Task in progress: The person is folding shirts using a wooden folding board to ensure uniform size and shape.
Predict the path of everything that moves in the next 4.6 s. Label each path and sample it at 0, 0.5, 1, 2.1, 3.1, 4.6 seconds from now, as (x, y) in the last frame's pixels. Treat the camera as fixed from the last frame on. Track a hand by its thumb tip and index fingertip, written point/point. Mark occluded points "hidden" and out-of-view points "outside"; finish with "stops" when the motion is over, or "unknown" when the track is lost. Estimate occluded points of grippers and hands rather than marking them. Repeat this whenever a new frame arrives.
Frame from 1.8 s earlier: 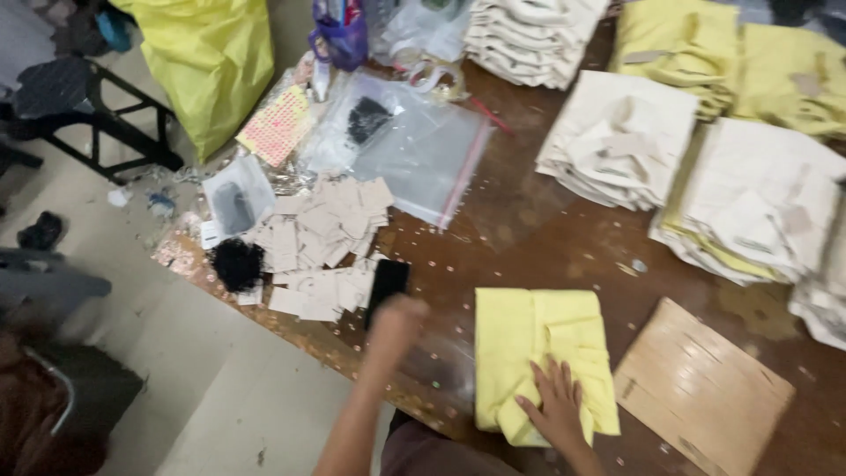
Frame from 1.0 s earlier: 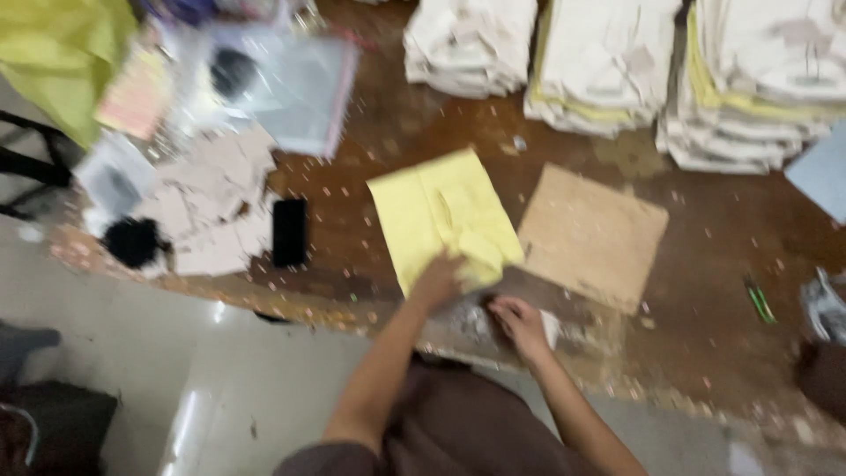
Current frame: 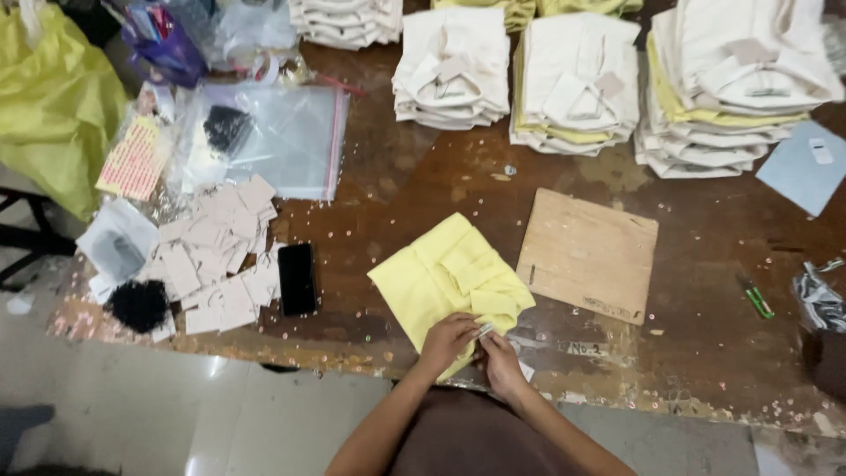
yellow folded shirt: (451, 288) (452, 294) (451, 283) (448, 287) (451, 286) (457, 261)
paper hang tag with string: (526, 372) hidden hidden hidden (508, 356) (474, 254)
left hand: (476, 332)/(482, 327) (459, 308)/(462, 315) (478, 313)/(473, 298) (486, 336)/(489, 310) (491, 350)/(488, 329) (444, 248)/(431, 237)
right hand: (482, 335)/(478, 339) (499, 369)/(495, 369) (503, 340)/(501, 336) (490, 338)/(489, 340) (508, 350)/(517, 340) (498, 232)/(505, 223)

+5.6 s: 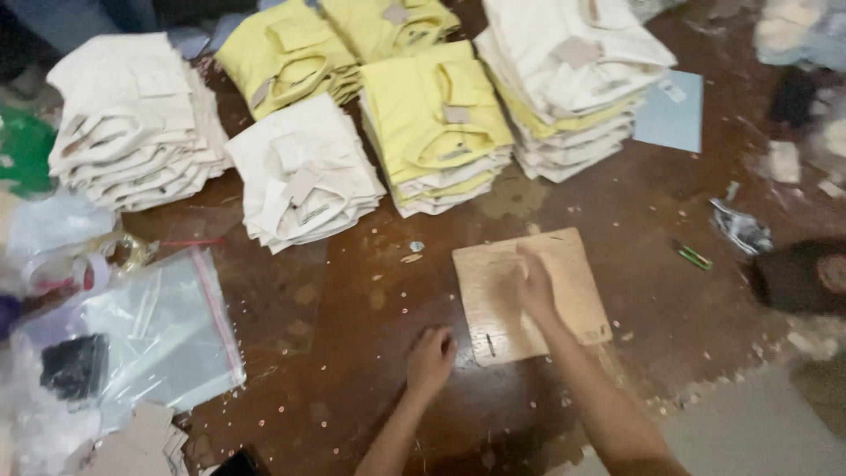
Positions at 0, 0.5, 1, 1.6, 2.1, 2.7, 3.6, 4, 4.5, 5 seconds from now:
cream long-sleeved shirt: hidden hidden outside outside outside outside (443, 379) (461, 347) (471, 352) (454, 372)
wooden folding board: (531, 296) (531, 296) (531, 296) (531, 296) (531, 296) (531, 296) (531, 296) (531, 296) (578, 247) (658, 260)
left hand: (454, 342)/(452, 333) outside outside outside outside outside (364, 392)/(345, 373) (357, 354)/(343, 335) (492, 340)/(485, 316) (373, 458)/(348, 439)
right hand: (519, 268)/(519, 249) outside outside outside outside outside (516, 372)/(537, 343) (565, 292)/(573, 273) (594, 278)/(608, 279) (748, 282)/(752, 288)

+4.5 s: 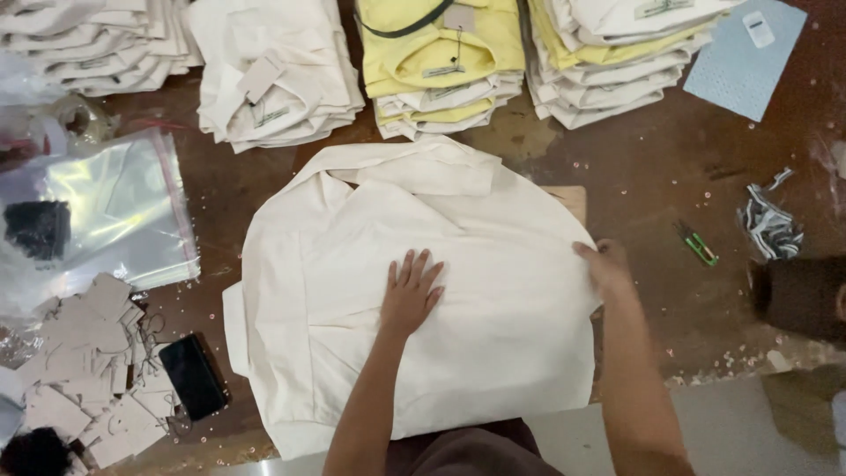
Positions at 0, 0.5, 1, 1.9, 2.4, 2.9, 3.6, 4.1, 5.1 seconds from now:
cream long-sleeved shirt: (416, 297) (392, 314) (391, 335) (416, 324) (409, 342) (411, 307) (392, 329) (409, 288) (409, 321)
wooden folding board: (571, 205) (646, 244) (275, 354) (248, 344) stops
left hand: (443, 288)/(442, 263) (304, 372)/(282, 352) (212, 412)/(201, 393) (318, 468)/(324, 445) (235, 420)/(208, 386) (292, 453)/(286, 461) (282, 427)/(310, 405) (263, 344)/(263, 345) (278, 351)/(280, 340)
right hand: (575, 244)/(592, 247) (740, 287)/(741, 295) (330, 356)/(350, 334) (467, 456)/(447, 434) (529, 409)/(539, 392) (450, 425)/(478, 399) (366, 357)/(338, 335) (515, 262)/(510, 251) (543, 335)/(543, 319)

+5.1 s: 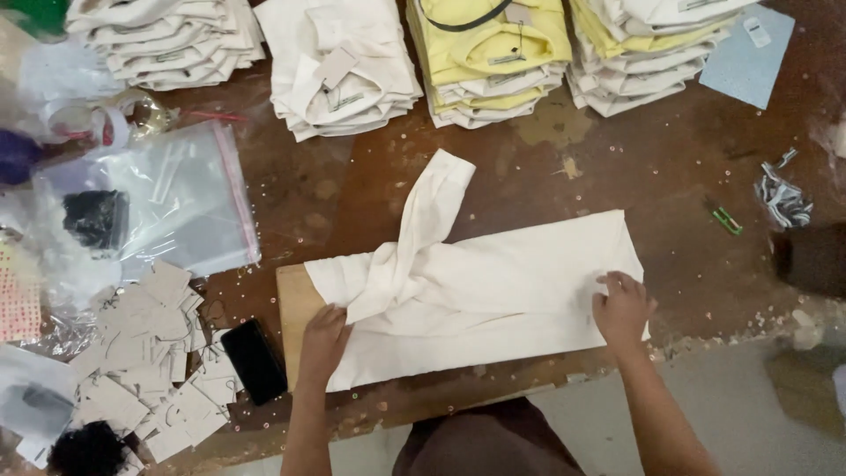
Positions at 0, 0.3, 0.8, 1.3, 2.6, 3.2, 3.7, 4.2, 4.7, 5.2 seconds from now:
cream long-sleeved shirt: (476, 291) (471, 297) (463, 328) (459, 325) (479, 308) (460, 317) (406, 316) (343, 338) (378, 347) (393, 332)
wooden folding board: (297, 304) (297, 304) (297, 304) (297, 304) (297, 304) (297, 304) (297, 304) (297, 304) (472, 364) (473, 320)
left hand: (352, 324)/(353, 314) (349, 319)/(350, 312) (354, 343)/(364, 350) (354, 354)/(335, 337) (657, 369)/(639, 328) (559, 353)/(549, 345) (480, 360)/(462, 350) (311, 412)/(314, 418) (394, 448)/(404, 449) (416, 406)/(406, 403)
right hand: (603, 297)/(601, 284) (440, 187)/(461, 184) (399, 429)/(397, 423) (360, 319)/(363, 290) (622, 262)/(622, 228) (602, 300)/(574, 295) (461, 298)/(454, 298) (313, 290)/(309, 273) (398, 281)/(400, 282) (489, 323)/(490, 319)

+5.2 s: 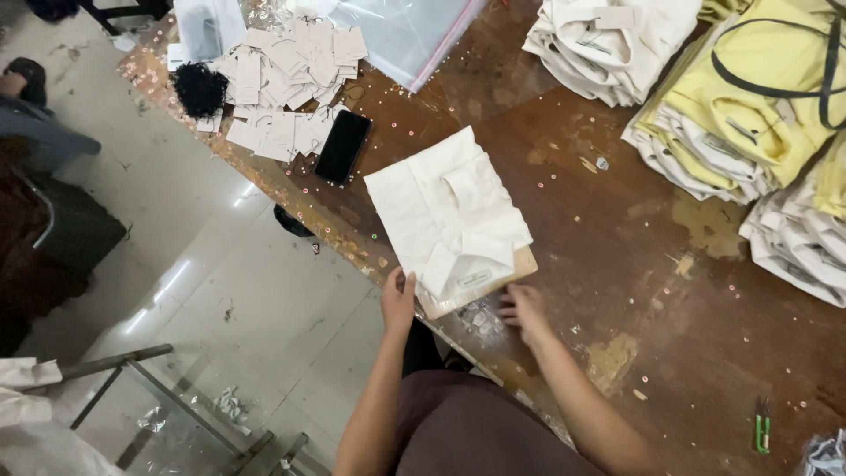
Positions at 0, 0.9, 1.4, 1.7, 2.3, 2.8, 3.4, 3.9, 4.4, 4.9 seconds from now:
cream long-sleeved shirt: (447, 218) (437, 177) (416, 131) (421, 129) (458, 172) (461, 177) (465, 188) (467, 189) (465, 188) (467, 181)
wooden folding board: (496, 280) (601, 319) stops
left hand: (411, 274)/(403, 269) (393, 228)/(386, 226) (319, 64)/(315, 65) (359, 26)/(338, 17) (379, 104)/(386, 105) (423, 265)/(438, 254) (448, 260)/(450, 253) (456, 250)/(456, 250) stops
right hand: (511, 286)/(511, 288) (434, 231)/(448, 203) (372, 158)/(392, 138) (376, 148)/(399, 137) (440, 201)/(454, 179) (536, 267)/(530, 268) (459, 273)/(452, 272) (458, 263)/(454, 262) (462, 262)/(457, 262) (461, 257)/(458, 257)

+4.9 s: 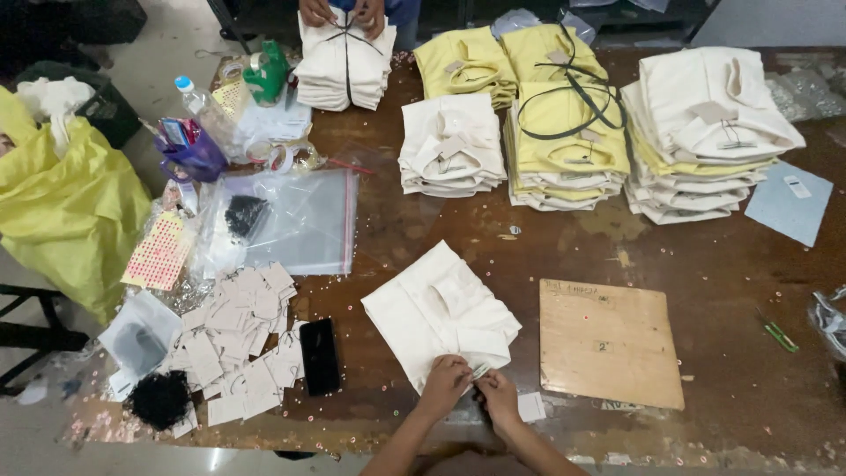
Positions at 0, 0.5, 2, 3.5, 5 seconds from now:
cream long-sleeved shirt: (440, 317) (440, 318) (442, 322) (435, 306) (470, 230)
paper hang tag with string: (531, 407) (531, 407) hidden hidden (467, 239)
left hand: (471, 375)/(474, 376) (473, 372)/(473, 364) (476, 373)/(482, 357) (439, 374)/(437, 357) (455, 251)/(441, 245)
right hand: (479, 379)/(476, 381) (475, 376)/(471, 380) (483, 377)/(482, 375) (472, 298)/(474, 275) (497, 232)/(499, 218)

